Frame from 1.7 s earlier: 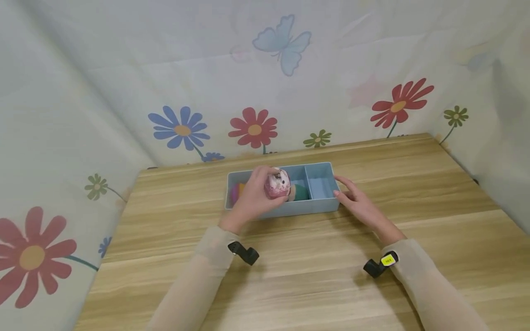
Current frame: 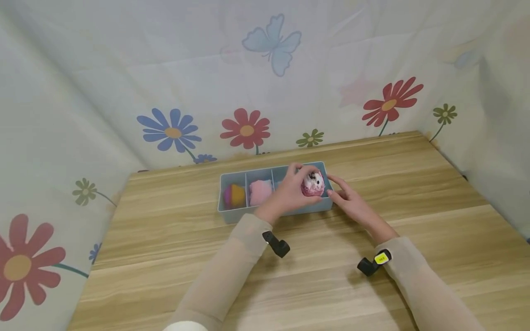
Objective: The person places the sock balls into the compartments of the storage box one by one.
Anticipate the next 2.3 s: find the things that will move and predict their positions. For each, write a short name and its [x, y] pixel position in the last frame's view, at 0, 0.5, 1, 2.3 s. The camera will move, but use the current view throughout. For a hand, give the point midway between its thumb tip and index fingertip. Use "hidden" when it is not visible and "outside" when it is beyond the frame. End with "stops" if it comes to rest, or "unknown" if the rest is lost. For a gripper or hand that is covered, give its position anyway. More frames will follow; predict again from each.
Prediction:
left hand: [315, 184] [317, 180] [317, 184] [263, 192]

